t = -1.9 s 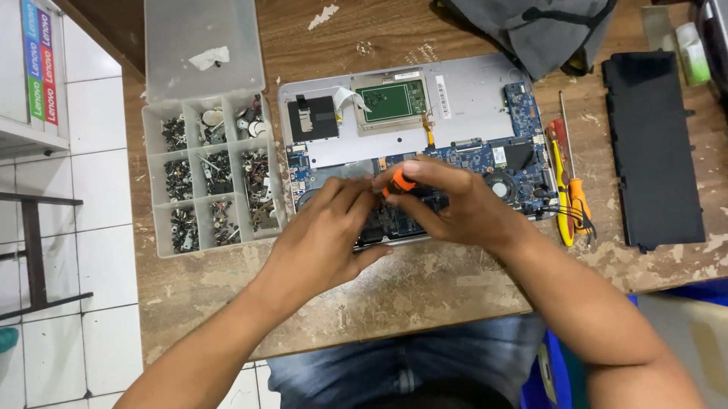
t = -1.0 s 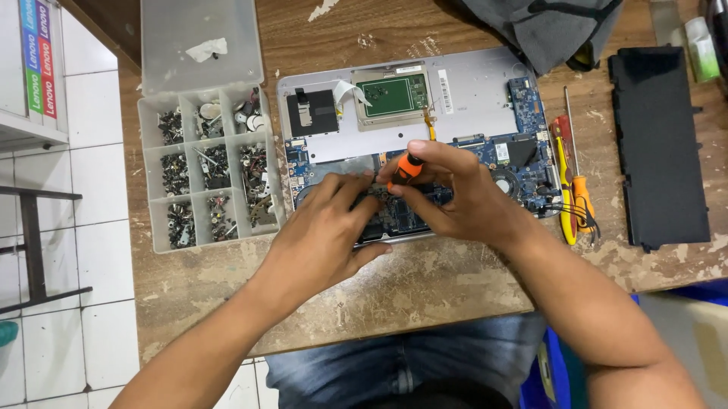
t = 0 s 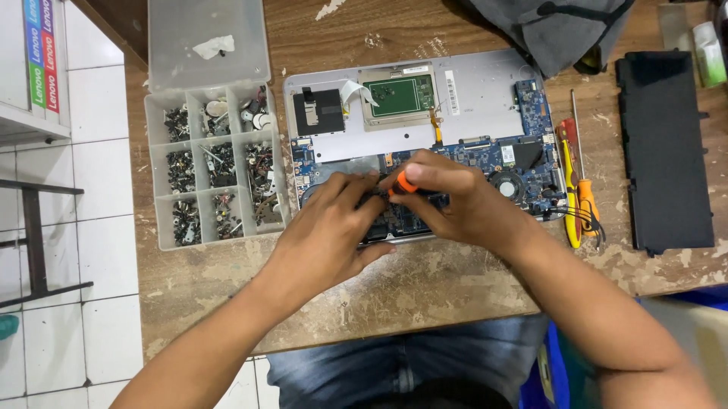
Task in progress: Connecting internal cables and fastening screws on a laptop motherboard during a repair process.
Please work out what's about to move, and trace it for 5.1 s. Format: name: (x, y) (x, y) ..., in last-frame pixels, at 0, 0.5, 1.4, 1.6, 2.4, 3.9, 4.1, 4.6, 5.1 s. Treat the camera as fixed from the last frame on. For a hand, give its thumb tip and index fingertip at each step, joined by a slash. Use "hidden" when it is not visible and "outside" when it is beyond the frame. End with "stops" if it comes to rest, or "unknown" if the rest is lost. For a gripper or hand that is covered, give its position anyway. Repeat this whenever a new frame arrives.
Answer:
opened silver laptop with blue motherboard: (424, 153) (426, 158) (425, 168) (430, 174) (437, 168) (437, 180) stops
orange and black precision screwdriver: (404, 182) (408, 182) (451, 144) (451, 142) (439, 132) (453, 121) (453, 120) (468, 115) (462, 121)
left hand: (390, 252)/(378, 210) (401, 257)/(379, 194) (396, 281)/(398, 209) (411, 294)/(404, 212) (408, 222)/(379, 145) (389, 161)/(386, 148) (386, 158)/(384, 151) (379, 160)/(379, 135) (360, 151)/(367, 132)
right hand: (398, 198)/(394, 160) (394, 198)/(400, 155) (429, 147)/(462, 113) (429, 148)/(458, 121) (428, 144)/(445, 125) (444, 125)/(473, 98) (445, 125)/(473, 96) (457, 117)/(487, 89) (451, 122)/(482, 91)

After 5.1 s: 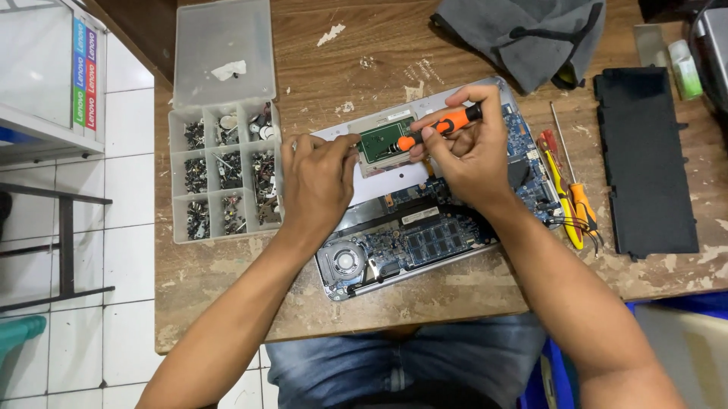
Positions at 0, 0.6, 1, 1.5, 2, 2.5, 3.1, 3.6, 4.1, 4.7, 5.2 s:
opened silver laptop with blue motherboard: (422, 183) (422, 183) (422, 183) (422, 183) (422, 183) (422, 183) (422, 183) (422, 183) (422, 183) (420, 188) (406, 173)
orange and black precision screwdriver: (436, 130) (440, 127) (433, 133) (434, 134) (434, 135) (434, 135) (433, 136) (432, 137) (433, 135) (450, 145) (440, 151)
left hand: (351, 158)/(357, 141) (377, 173)/(371, 139) (377, 179)/(364, 168) (374, 175)/(369, 171) (374, 176)/(374, 169) (376, 179)/(376, 170) (376, 182)/(378, 174) (376, 186)/(376, 176) (378, 186)/(377, 171) (408, 298)/(392, 188) (361, 279)/(375, 171)

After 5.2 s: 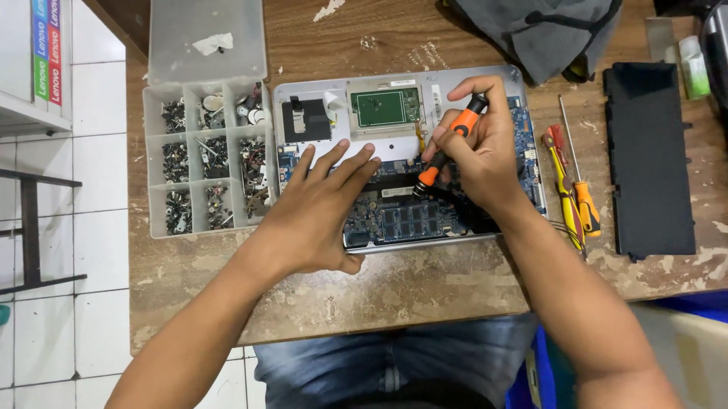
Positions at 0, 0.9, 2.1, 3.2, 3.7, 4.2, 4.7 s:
opened silver laptop with blue motherboard: (407, 165) (386, 155) stops
orange and black precision screwdriver: (450, 143) (441, 143) (455, 147) (502, 163) (500, 162) (495, 171) (478, 172)
left hand: (357, 276)/(376, 162) (321, 267)/(354, 150) (392, 250)/(401, 170) (450, 245)/(456, 184) (449, 246)/(454, 184) (453, 245)/(454, 185) (456, 247)/(455, 186)
right hand: (436, 126)/(455, 101) (428, 137)/(444, 105) (443, 155)/(469, 106) (480, 176)/(516, 135) (475, 176)/(509, 138) (480, 184)/(501, 156) (478, 181)/(476, 161)

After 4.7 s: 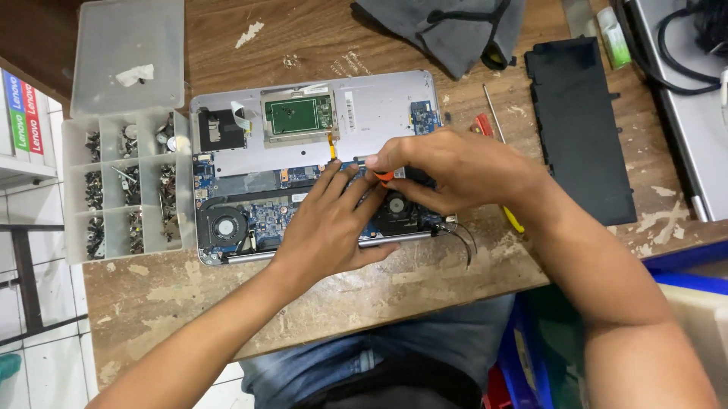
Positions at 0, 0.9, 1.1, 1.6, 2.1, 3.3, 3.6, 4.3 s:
orange and black precision screwdriver: (384, 175) (401, 159) (397, 164) (399, 160) (398, 164) (401, 163) (397, 168) (396, 168)
right hand: (390, 182)/(377, 166) (399, 176)/(397, 144) (398, 181)/(391, 147) (401, 178)/(396, 143) (398, 180)/(393, 149) (399, 179)/(399, 147) (392, 181)/(386, 149) (391, 184)/(390, 153)

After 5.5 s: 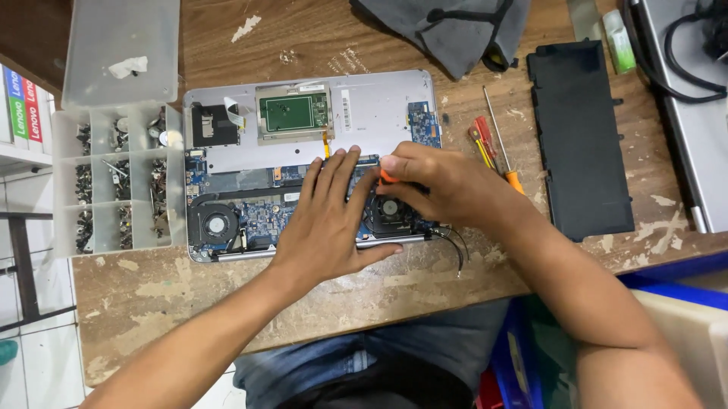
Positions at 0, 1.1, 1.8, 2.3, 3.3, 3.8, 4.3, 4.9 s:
opened silver laptop with blue motherboard: (317, 165) (327, 162) (331, 156) (311, 152) (300, 148) (311, 145) stops
orange and black precision screwdriver: (387, 176) (398, 197) (395, 204) (339, 224) (271, 201) (277, 200) (287, 188) (291, 194)
left hand: (400, 250)/(374, 172) (360, 276)/(376, 201) (407, 279)/(373, 197) (327, 302)/(333, 207) (258, 235)/(275, 204) (265, 239)/(265, 216) (256, 223)/(264, 197) (236, 209)/(262, 213)
right hand: (385, 188)/(374, 162) (373, 218)/(365, 210) (373, 230)/(365, 215) (316, 237)/(307, 233) (273, 217)/(249, 189) (288, 214)/(257, 189) (292, 206)/(269, 175) (296, 215)/(280, 183)

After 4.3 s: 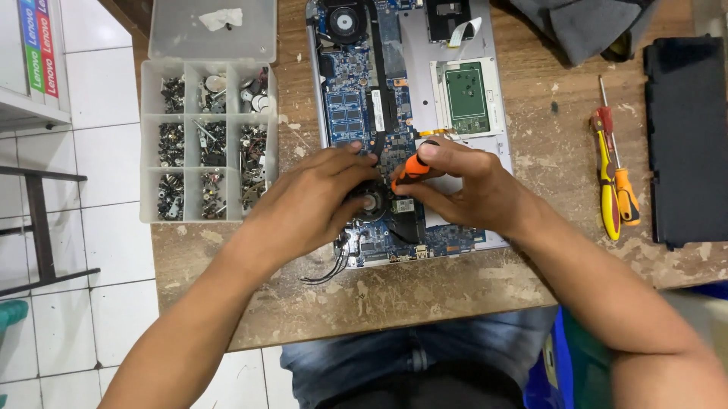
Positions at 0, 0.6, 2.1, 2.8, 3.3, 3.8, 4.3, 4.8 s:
orange and black precision screwdriver: (412, 169) (428, 177) (415, 180) (402, 190) (443, 203) (455, 206) (446, 159) (427, 168)
left hand: (366, 204)/(375, 177) (346, 188)/(368, 194) (380, 218)/(383, 187) (400, 212)/(389, 185) (428, 171)/(455, 135) (468, 121)/(488, 86) (435, 141)/(473, 113) (411, 141)/(418, 139)
right hand: (404, 189)/(405, 154) (415, 199)/(437, 165) (409, 203)/(428, 165) (399, 204)/(407, 181) (428, 206)/(440, 183) (443, 197)/(446, 181) (436, 183)/(446, 119) (429, 173)/(417, 117)

